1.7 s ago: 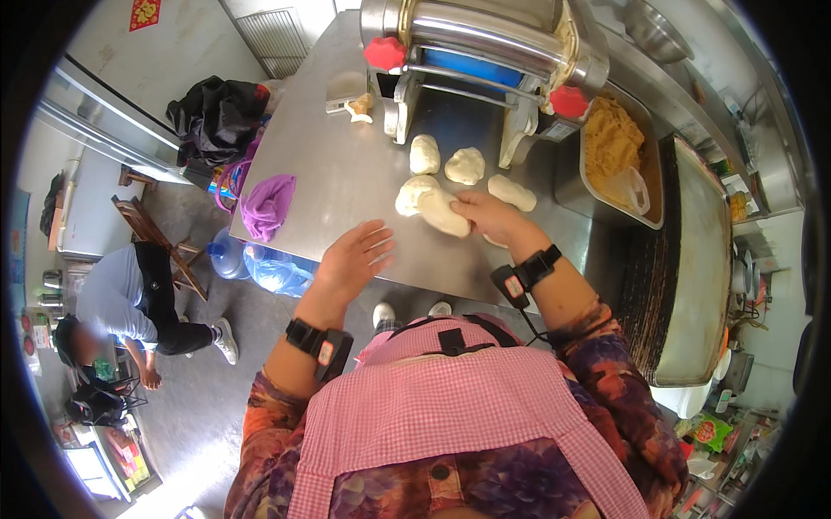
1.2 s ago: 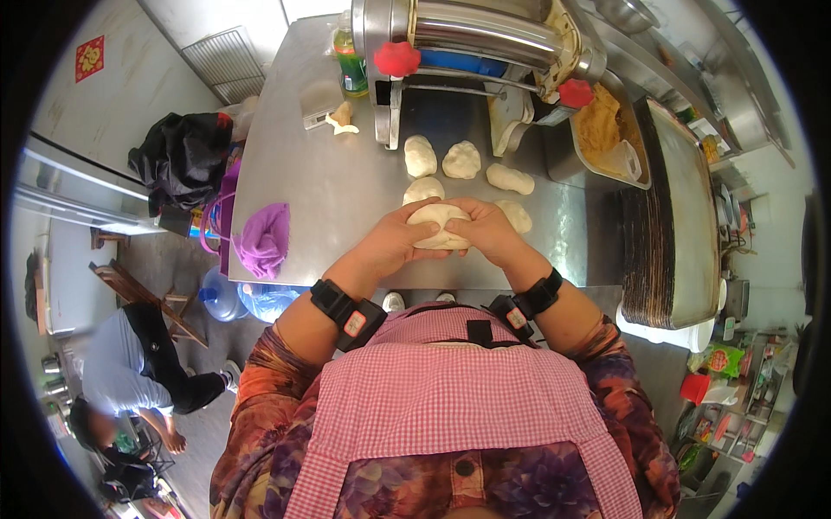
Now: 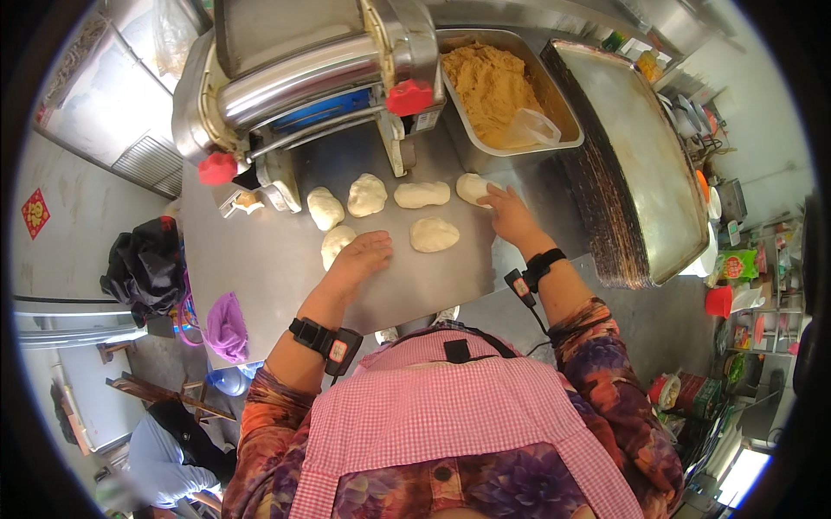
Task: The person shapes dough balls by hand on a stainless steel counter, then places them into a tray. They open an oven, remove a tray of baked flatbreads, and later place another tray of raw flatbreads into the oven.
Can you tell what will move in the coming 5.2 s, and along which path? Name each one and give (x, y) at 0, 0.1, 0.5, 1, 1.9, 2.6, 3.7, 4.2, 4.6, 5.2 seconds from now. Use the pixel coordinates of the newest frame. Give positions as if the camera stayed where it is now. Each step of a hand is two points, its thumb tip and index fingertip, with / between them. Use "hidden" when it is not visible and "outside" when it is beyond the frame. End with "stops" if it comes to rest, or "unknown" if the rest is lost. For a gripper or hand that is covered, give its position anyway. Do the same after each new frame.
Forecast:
oval dough piece: (434, 235) (434, 235) (440, 231) (493, 216) stops
elongated dough piece: (422, 195) (422, 195) (422, 195) (430, 194) (511, 246) stops
round dough piece: (367, 196) (367, 196) (367, 196) (367, 196) (365, 194) (438, 227) (443, 179) stops
oval dough piece: (325, 208) (325, 208) (325, 208) (325, 208) (325, 208) (325, 208) (325, 208) (358, 203) (436, 245) (454, 207)
left hand: (384, 250)/(386, 237) (388, 248)/(391, 238) (395, 233)/(399, 226) (427, 207)/(428, 185) (381, 206)/(380, 183) (430, 219)/(432, 202) (400, 205)/(404, 186) (331, 201)/(345, 191) (430, 244)/(437, 227) (437, 231)/(456, 222)
right hand: (496, 215)/(484, 200) (488, 211)/(479, 193) (452, 236)/(435, 223) (516, 213)/(507, 198) (544, 220)/(539, 211) (440, 256)/(441, 192) (530, 229)/(524, 213) (491, 237)/(482, 215) (445, 246)/(431, 223) (521, 224)/(518, 208)

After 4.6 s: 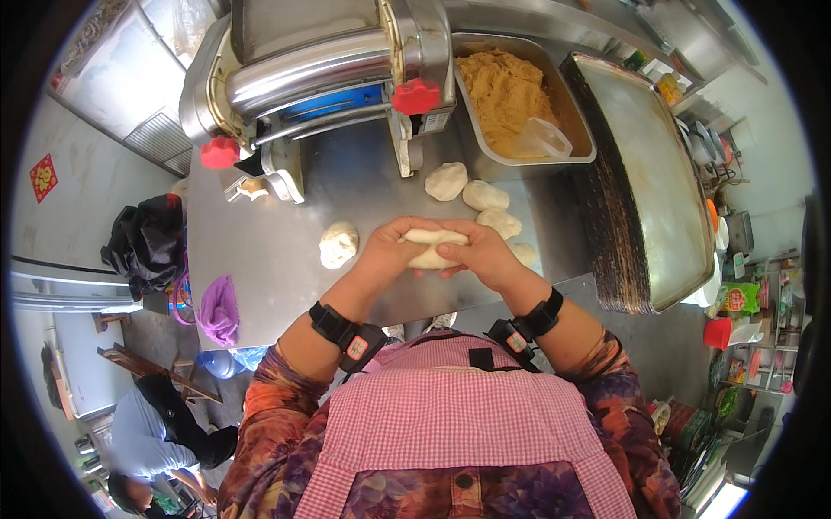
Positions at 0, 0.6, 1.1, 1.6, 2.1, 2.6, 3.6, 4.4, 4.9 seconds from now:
oval dough piece: (434, 248) (457, 213) stops
round dough piece: (339, 245) (339, 245) (340, 235) (399, 238) (442, 250) (461, 243) (469, 259) stops
left hand: (427, 246)/(436, 230) (437, 234)/(458, 228) (341, 247)/(331, 218) (398, 233)/(406, 213) (443, 245)/(448, 235) (447, 269)/(467, 247) (242, 229)/(254, 216) (377, 155)/(385, 130) outside
right hand: (442, 250)/(431, 225) (522, 236)/(521, 219) (493, 230)/(488, 215) (405, 279)/(410, 211) (452, 255)/(449, 233) (541, 226)/(544, 207) unknown

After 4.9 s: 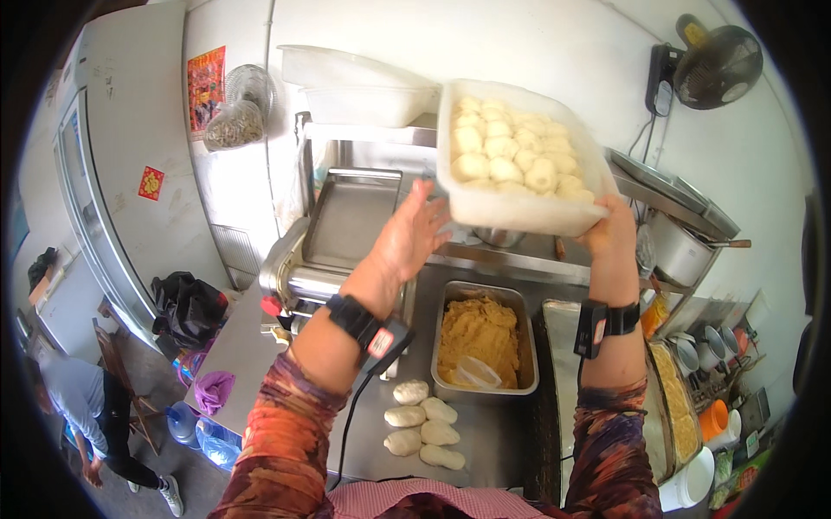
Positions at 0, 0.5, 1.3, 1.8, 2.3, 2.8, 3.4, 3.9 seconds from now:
white plastic tub: (522, 158) (442, 287) (259, 419) (280, 400) (280, 397) (271, 399) (223, 357) (208, 298)
batch of stuck-together dough balls: (517, 153) (452, 274) (281, 406) (294, 420) (306, 431) (316, 439) (314, 410) (303, 404)
left hand: (423, 181)/(441, 184) (349, 367)/(363, 296) (223, 472)/(246, 451) (291, 429)/(319, 423) (315, 432)/(329, 424) (334, 459)/(342, 450) (330, 464)/(338, 454) (323, 461)/(333, 451)
right hand: (598, 196)/(587, 182) (567, 330)/(555, 267) (276, 421)/(265, 383) (315, 454)/(287, 447) (309, 455)/(288, 447) (312, 445)/(295, 436) (232, 365)/(225, 365) (292, 282)/(248, 236)

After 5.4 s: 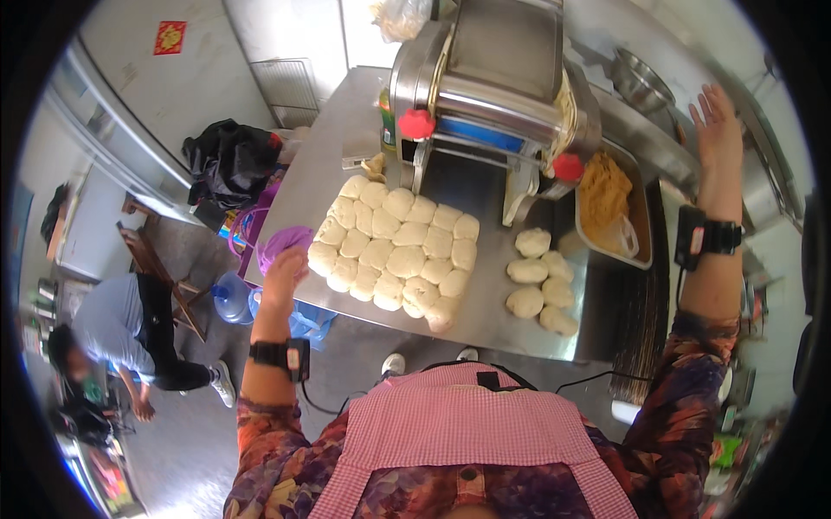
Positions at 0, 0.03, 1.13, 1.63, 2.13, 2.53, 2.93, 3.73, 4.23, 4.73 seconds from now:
left hand: (299, 261)/(304, 252) (298, 248)/(304, 240) (318, 197)/(317, 187) (305, 205)/(298, 197) (639, 465)/(635, 473) outside outside unknown
right hand: (715, 94)/(710, 84) (710, 103)/(705, 91) (649, 407)/(655, 392) (627, 510)/(635, 501) outside outside unknown

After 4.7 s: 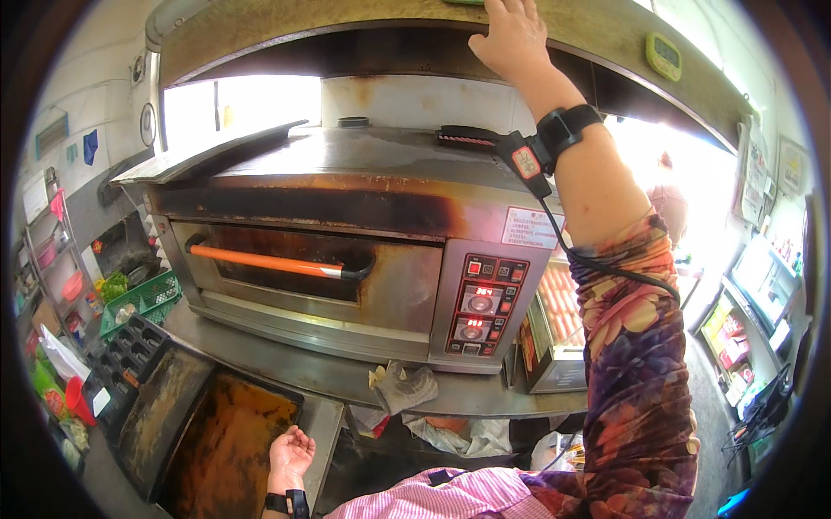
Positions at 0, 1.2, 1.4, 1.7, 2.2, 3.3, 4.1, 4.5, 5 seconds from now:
gray oven mitt: (405, 388) (397, 393) (341, 383) (315, 354) (310, 284) (326, 431) (264, 273) (268, 257) (265, 342)
metal tongs: (510, 366) (508, 367) (519, 356) (518, 365) (529, 385) (535, 412) (536, 399) (528, 394) (528, 412)
oven door with orange handle: (296, 274) (296, 274) (296, 274) (296, 274) (302, 289) (295, 340) stops
tray of baked flatbreads: hidden hidden hidden hidden hidden (266, 244) (266, 244) (254, 237) (262, 283)
left hand: (292, 435)/(292, 429) (394, 379)/(398, 373) (331, 377)/(343, 363) (318, 310)/(341, 300) (309, 247)/(313, 255) (329, 408)/(336, 403) (269, 274)/(265, 261) (280, 264)/(275, 255) (268, 350)/(268, 348)
right hand: (485, 39)/outside (509, 370)/(513, 359) (504, 375)/(516, 356) (510, 374)/(523, 359) (524, 407)/(525, 405) (539, 456)/(541, 444) (520, 436)/(521, 421) (508, 423)/(510, 410) (527, 450)/(525, 440)

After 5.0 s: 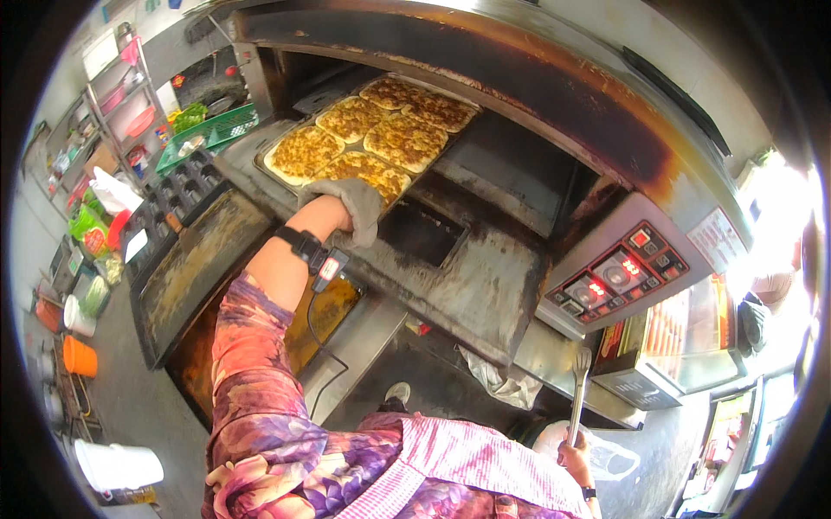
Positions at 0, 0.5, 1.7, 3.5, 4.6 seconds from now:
gray oven mitt: (345, 208) (273, 422) hidden (455, 234) (590, 290)
metal tongs: (578, 400) (511, 446) (589, 511) (623, 324) (617, 286)
oven door with orange handle: (393, 226) (393, 226) (393, 226) (428, 170) (522, 149)
tray of baked flatbreads: (370, 140) (338, 288) (256, 359) (640, 81) hidden
left hand: (351, 233)/(350, 229) (288, 391)/(290, 376) unknown
right hand: (563, 449)/(567, 435) (526, 481)/(529, 473) (593, 517)/(573, 498) (623, 345)/(612, 348) (599, 295)/(586, 301)

